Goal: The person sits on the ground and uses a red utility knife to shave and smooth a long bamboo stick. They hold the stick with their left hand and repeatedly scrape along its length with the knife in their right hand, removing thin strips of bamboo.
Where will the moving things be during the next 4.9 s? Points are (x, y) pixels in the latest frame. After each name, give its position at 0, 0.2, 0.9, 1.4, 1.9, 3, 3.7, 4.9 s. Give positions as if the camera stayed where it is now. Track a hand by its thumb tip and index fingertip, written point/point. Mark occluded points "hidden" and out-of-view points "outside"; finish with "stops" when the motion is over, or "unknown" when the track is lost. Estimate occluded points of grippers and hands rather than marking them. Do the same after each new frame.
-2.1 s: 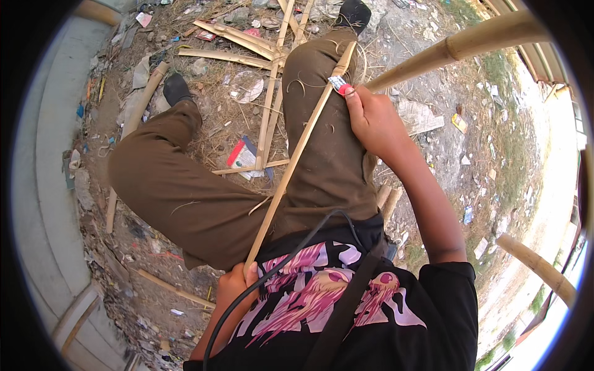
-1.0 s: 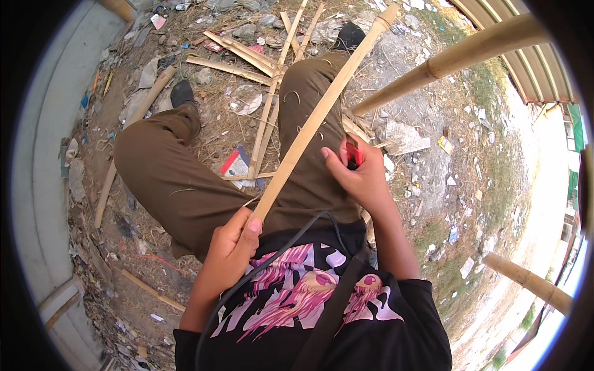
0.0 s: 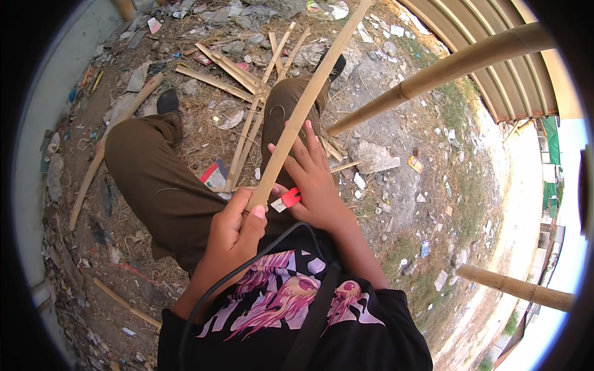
long flat bamboo strip: (303, 108) (295, 106) (295, 117) (301, 134) (273, 148) (347, 141) (314, 143) (321, 120)
red utility knife: (291, 198) (307, 192) (280, 189) (320, 126) (320, 95) (373, 134) (331, 148) (294, 194)
left hand: (264, 206)/(269, 209) (256, 204)/(263, 206) (259, 205)/(265, 208) (261, 219)/(262, 227) (227, 238)/(230, 246) (278, 239)/(269, 253) (241, 252)/(241, 265) (268, 197)/(269, 222)
right hand: (275, 178)/(279, 164) (282, 179)/(294, 183) (282, 164)/(291, 176) (313, 127)/(317, 133) (320, 103)/(326, 109) (363, 128)/(373, 139) (329, 138)/(337, 142) (293, 192)/(301, 191)

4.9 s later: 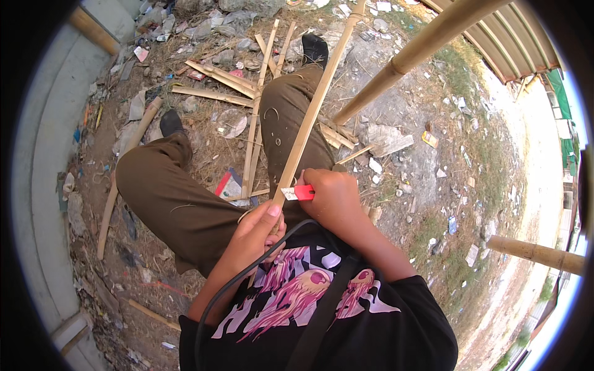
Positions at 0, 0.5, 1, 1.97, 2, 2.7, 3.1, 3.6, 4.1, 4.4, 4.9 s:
long flat bamboo strip: (313, 115) (337, 125) (311, 108) (330, 105) (331, 106) (296, 93) (323, 103) (331, 101) (312, 104) (318, 99) (292, 98)
red utility knife: (303, 193) (366, 92) (334, 86) (330, 147) (319, 174) (308, 105) (370, 30) (378, 30) (307, 168) (327, 126) (292, 154)
left hand: (275, 202)/(280, 226) (292, 225)/(290, 245) (280, 222)/(280, 242) (285, 224)/(286, 244) (285, 223)/(286, 242) (265, 223)/(269, 244) (278, 238)/(277, 252) (280, 236)/(280, 254) (279, 228)/(280, 234) (281, 228)/(282, 243) (272, 225)/(269, 249)
right hand: (302, 191)/(310, 189) (357, 98)/(364, 105) (333, 85)/(340, 92) (320, 135)/(331, 141) (308, 157)/(319, 162) (308, 98)/(316, 103) (366, 33)/(371, 44) (367, 31)/(369, 43) (306, 153)/(316, 156) (321, 117)/(331, 123) (300, 128)/(308, 140)

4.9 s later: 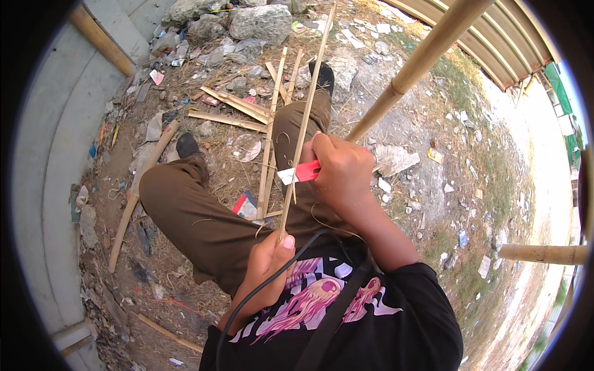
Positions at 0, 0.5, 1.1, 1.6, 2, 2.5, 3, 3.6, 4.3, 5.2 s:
long flat bamboo strip: (305, 121) (324, 117) (324, 115) (333, 124) (328, 122) (312, 123) (279, 119) (301, 141) (297, 125) (306, 127)
red utility knife: (306, 172) (335, 122) (336, 127) (350, 111) (311, 219) (322, 147) (288, 132) (290, 179) (308, 173) (319, 106)
left hand: (290, 235)/(287, 258) (300, 240)/(300, 252) (298, 243)/(295, 247) (297, 248)/(293, 246) (296, 240)/(291, 239) (293, 241)/(289, 239) (276, 232)/(275, 236) (283, 242)/(280, 245) (279, 243)/(277, 248) (288, 243)/(285, 244)
right hand: (313, 147)/(320, 158) (332, 119)/(341, 121) (334, 131)/(341, 132) (345, 111)/(352, 119) (308, 198)/(318, 203) (318, 144)/(326, 146) (294, 122)/(298, 123) (304, 164)/(307, 166) (309, 160)/(316, 164) (322, 111)/(327, 112)

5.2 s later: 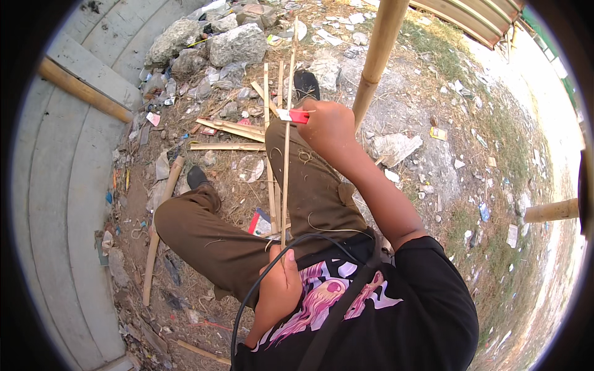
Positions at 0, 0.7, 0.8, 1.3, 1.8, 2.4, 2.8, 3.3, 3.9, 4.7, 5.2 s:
long flat bamboo strip: (287, 142) (291, 143) (298, 143) (296, 147) (307, 154) (298, 207) (290, 217) (289, 218) (290, 219) (290, 220) (293, 211)
red utility knife: (298, 117) (301, 126) (310, 122) (307, 124) (328, 102) (334, 167) (329, 169) (334, 167) (320, 166) (322, 171) (332, 158)
left hand: (291, 253)/(290, 254) (295, 252)/(292, 253) (296, 251)/(292, 251) (296, 254)/(291, 253) (298, 258)/(293, 258) (259, 296)/(261, 301) (246, 311)/(245, 320) (244, 310)/(243, 318) (247, 312)/(244, 318) (245, 313)/(243, 308) (253, 301)/(252, 304)
right hand: (302, 121)/(308, 121) (310, 126)/(316, 126) (317, 123)/(323, 122) (320, 127)/(321, 128) (320, 107)/(326, 113) (337, 173)/(336, 172) (335, 169)/(336, 177) (337, 166)/(336, 174) (321, 171)/(333, 179) (326, 168)/(329, 179) (335, 155)/(336, 170)

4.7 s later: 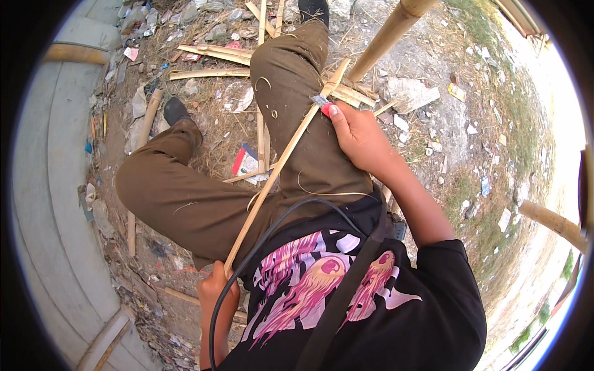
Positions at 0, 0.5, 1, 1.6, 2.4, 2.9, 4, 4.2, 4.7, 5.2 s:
long flat bamboo strip: (281, 162) (285, 152) (285, 154) (285, 146) (285, 119) (234, 106) (258, 114) (290, 98) (290, 94) (301, 100)
red utility knife: (328, 109) (341, 95) (322, 105) (312, 116) (317, 130) (361, 96) (303, 173) (298, 182) (301, 178) (307, 148)
left hand: (227, 273)/(225, 267) (236, 262)/(235, 263) (238, 262)/(238, 258) (241, 255)/(241, 263) (258, 230)/(254, 244) (242, 234)/(248, 248) (268, 214)/(262, 197) (279, 206)/(282, 192) (281, 212)/(285, 204) (284, 216)/(289, 201)
right hand: (334, 107)/(335, 120) (346, 91)/(344, 110) (328, 104)/(330, 117) (318, 115)/(323, 128) (296, 161)/(313, 139) (357, 106)/(353, 71) (300, 190)/(320, 177) (296, 197)/(316, 183) (297, 193)/(320, 182) (304, 154)/(332, 150)

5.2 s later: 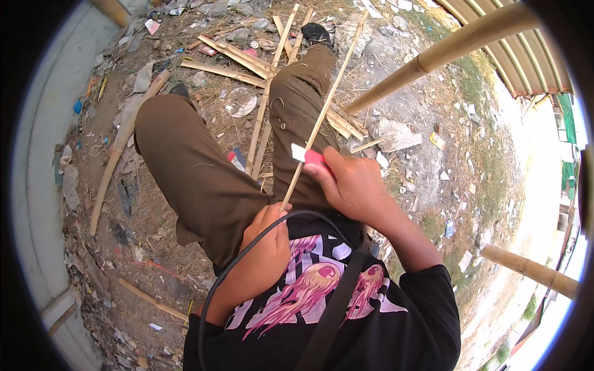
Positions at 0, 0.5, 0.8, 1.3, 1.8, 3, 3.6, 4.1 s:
long flat bamboo strip: (321, 116) (315, 122) (300, 145) (281, 171) (272, 175) (303, 155) (298, 155) (301, 149)
red utility knife: (314, 159) (330, 113) (303, 163) (300, 156) (296, 157) (322, 148) (315, 143) (332, 174)
left hand: (281, 215)/(287, 204) (273, 219)/(277, 209) (252, 241)/(256, 234) (231, 265)/(230, 267) (220, 279)/(221, 283) (271, 219)/(270, 219) (262, 221)/(256, 227) (263, 213)/(257, 218)
right hand: (312, 162)/(334, 166) (325, 121)/(344, 127) (305, 172)/(322, 172) (299, 163)/(317, 167) (291, 165)/(312, 167) (315, 153)/(326, 164) (308, 151)/(322, 158) (341, 176)/(336, 186)

